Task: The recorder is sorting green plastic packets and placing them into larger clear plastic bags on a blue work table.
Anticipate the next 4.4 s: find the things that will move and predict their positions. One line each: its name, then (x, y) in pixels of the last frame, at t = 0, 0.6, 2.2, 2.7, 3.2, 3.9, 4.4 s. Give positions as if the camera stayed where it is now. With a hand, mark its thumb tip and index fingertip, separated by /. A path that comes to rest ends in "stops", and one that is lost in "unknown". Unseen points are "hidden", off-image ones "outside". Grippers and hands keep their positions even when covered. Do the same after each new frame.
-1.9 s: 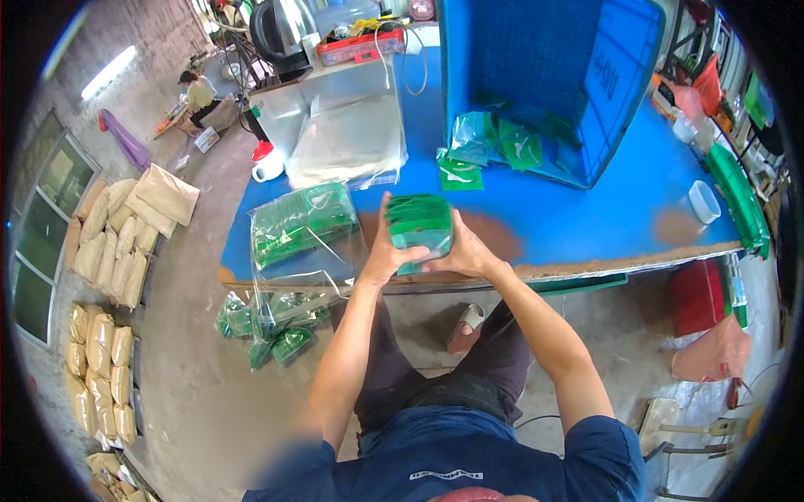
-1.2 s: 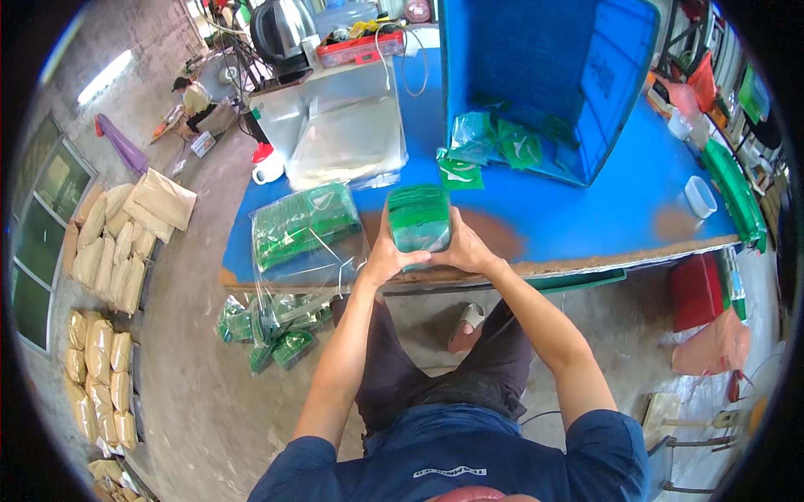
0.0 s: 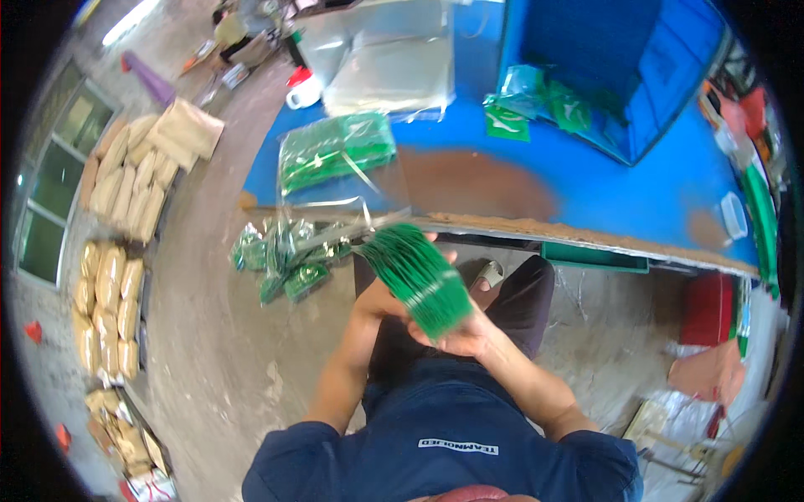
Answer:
stack of green packets: (418, 279) (423, 276) (375, 161) (394, 179) (402, 179) (399, 181) hidden
large clear bag of green packets: (338, 159) (338, 159) (360, 177) (390, 183) (402, 178) (398, 178) (408, 180)
left hand: (406, 305)/(426, 238) (400, 266)/(361, 207) (442, 183)/(432, 169) (341, 154)/(349, 143) (356, 150)/(363, 144) (372, 199)/(369, 159) (384, 199)/(370, 145)
right hand: (454, 271)/(405, 296) (437, 288)/(453, 222) (400, 159)/(391, 166) (401, 164)/(412, 144) (413, 185)/(445, 156) (406, 189)/(440, 157) (419, 171)/(421, 174)

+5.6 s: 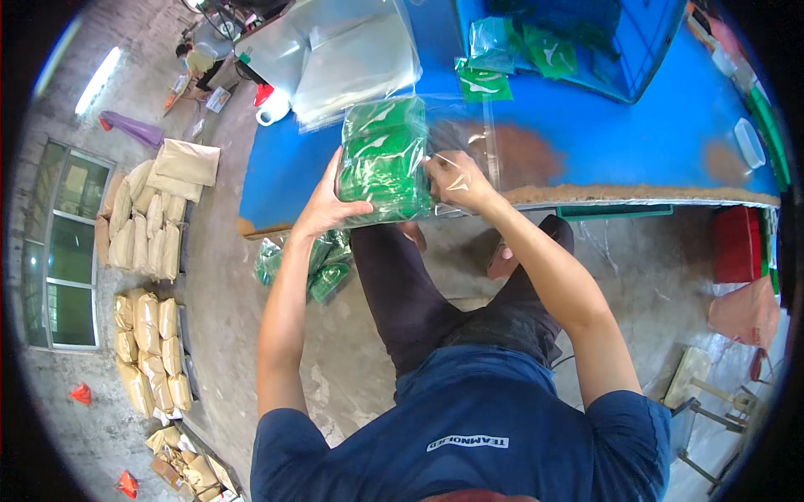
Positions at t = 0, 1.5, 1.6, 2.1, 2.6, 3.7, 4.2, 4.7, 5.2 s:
large clear bag of green packets: (392, 161) (418, 167) (418, 168) (429, 171) (431, 176) (396, 113) (398, 122) (400, 128) (415, 181)
left hand: (373, 210)/(344, 148) (395, 274)/(366, 252) (386, 279)/(365, 261) (371, 149)/(342, 139) (373, 149)/(352, 130) (257, 92)/(267, 88) (272, 112)/(283, 109) (289, 125)/(298, 127) (333, 195)/(336, 215)
right hand: (423, 166)/(429, 175) (427, 253)/(419, 244) (402, 268)/(395, 258) (448, 289)/(447, 285) (676, 283)/(673, 277) (493, 2)/(489, 7) (501, 36)/(500, 41) (481, 51)/(484, 67) (487, 151)/(495, 176)

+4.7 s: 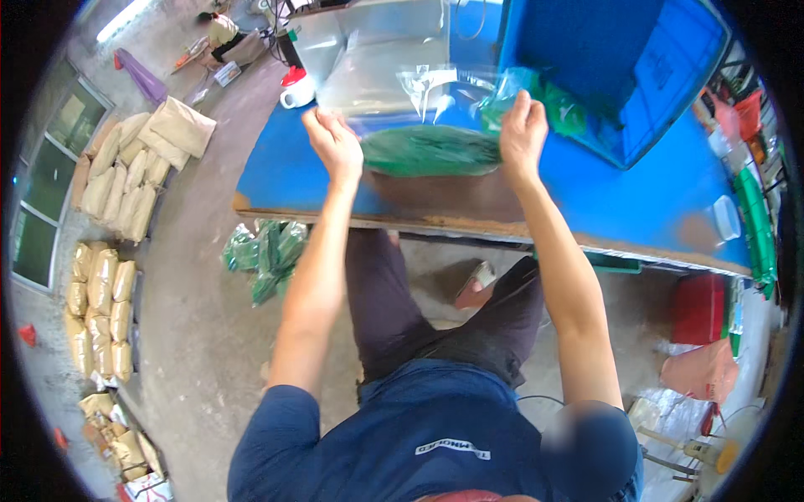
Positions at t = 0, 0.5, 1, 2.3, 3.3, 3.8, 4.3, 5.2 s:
large clear bag of green packets: (430, 143) (426, 195) (428, 200) (389, 257) hidden hidden hidden hidden
pile of loose green packets: (543, 108) (543, 108) (543, 108) (543, 108) (543, 108) (539, 116) (523, 137) (523, 146)
left hand: (324, 108)/(330, 113) (341, 190)/(338, 210) (370, 150)/(340, 139) (316, 267)/(341, 260) (269, 250)/(261, 241) (527, 141)/(533, 99) (488, 181)/(486, 137) (503, 189)/(486, 129)
right hand: (518, 96)/(515, 110) (497, 184)/(498, 208) (476, 151)/(491, 140) (466, 193)/(450, 203) (573, 114)/(597, 103) (583, 94)/(600, 90) (559, 86)/(561, 81) (524, 67)/(532, 68)

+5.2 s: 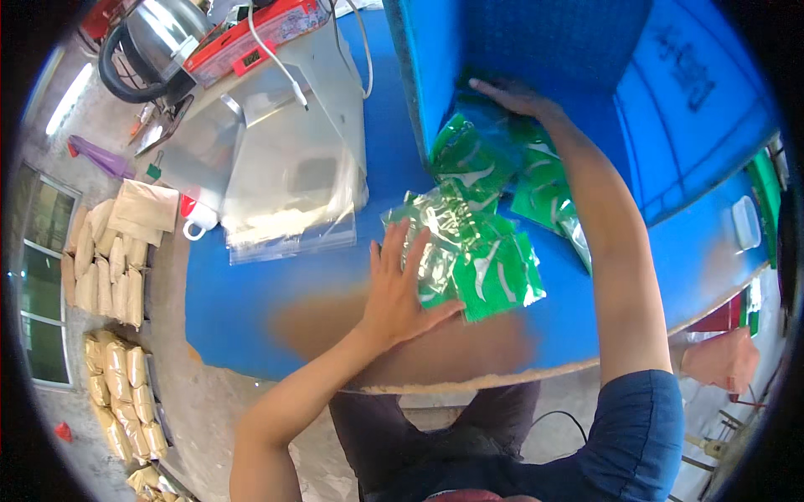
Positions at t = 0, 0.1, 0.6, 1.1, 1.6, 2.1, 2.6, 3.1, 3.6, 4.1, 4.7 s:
pile of loose green packets: (484, 220) (476, 221) (454, 273) (440, 301) (431, 291) stops
green packet with clear back: (575, 236) (575, 236) (575, 236) (574, 293) (450, 370) (406, 363) (372, 376) (330, 365) (338, 330) (337, 339) (407, 348)
green packet with clear back: hidden hidden hidden hidden (373, 299) (373, 299) (373, 299) (377, 292) (365, 315) hidden hidden
green packet with clear back: hidden hidden hidden hidden hidden hidden hidden hidden hidden (429, 319) (423, 360)
left hand: (458, 305)/(422, 230) (457, 304)/(420, 228) (431, 309)/(403, 253) (383, 326)/(362, 305) (410, 424)/(424, 408) (386, 421)/(385, 403) (390, 455)/(347, 422) (336, 413)/(332, 389) (331, 383)/(330, 366) (337, 390)/(337, 368) (389, 424)/(398, 397)
right hand: (470, 88)/(484, 78) (467, 113)/(486, 97) (438, 218)/(473, 177) (555, 357)/(575, 323) (455, 392)/(430, 388) (432, 410)/(413, 404) (390, 421)/(378, 412) (361, 328)/(378, 285) (345, 355)/(353, 330) (399, 356)/(408, 327) (454, 375)/(443, 368)

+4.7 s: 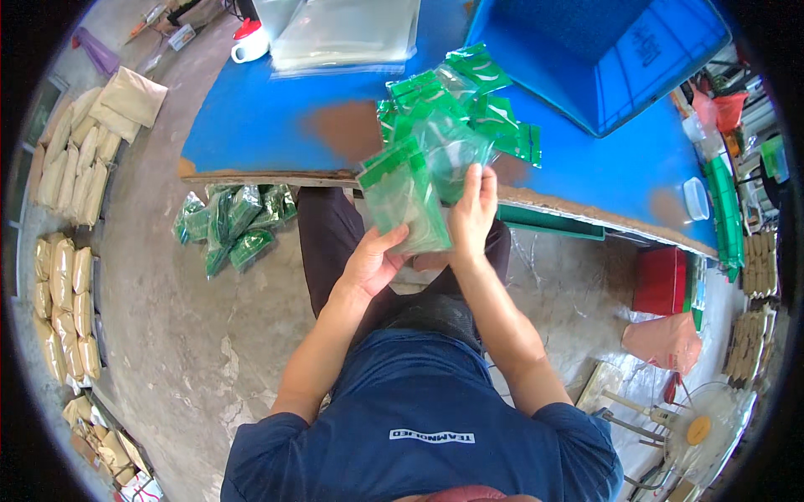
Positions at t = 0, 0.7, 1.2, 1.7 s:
green packet with clear back: (404, 201) (361, 214) (354, 205) (371, 207)
green packet with clear back: hidden (436, 170) (377, 207) hidden
green packet with clear back: hidden (441, 115) (441, 115) (424, 105)
left hand: (400, 229)/(408, 212) (358, 228)/(364, 211) (361, 230)/(352, 206) (367, 223)/(371, 205)
right hand: (478, 166)/(465, 167) (446, 200)/(438, 162) (415, 122)/(443, 118) (443, 124)/(456, 112)

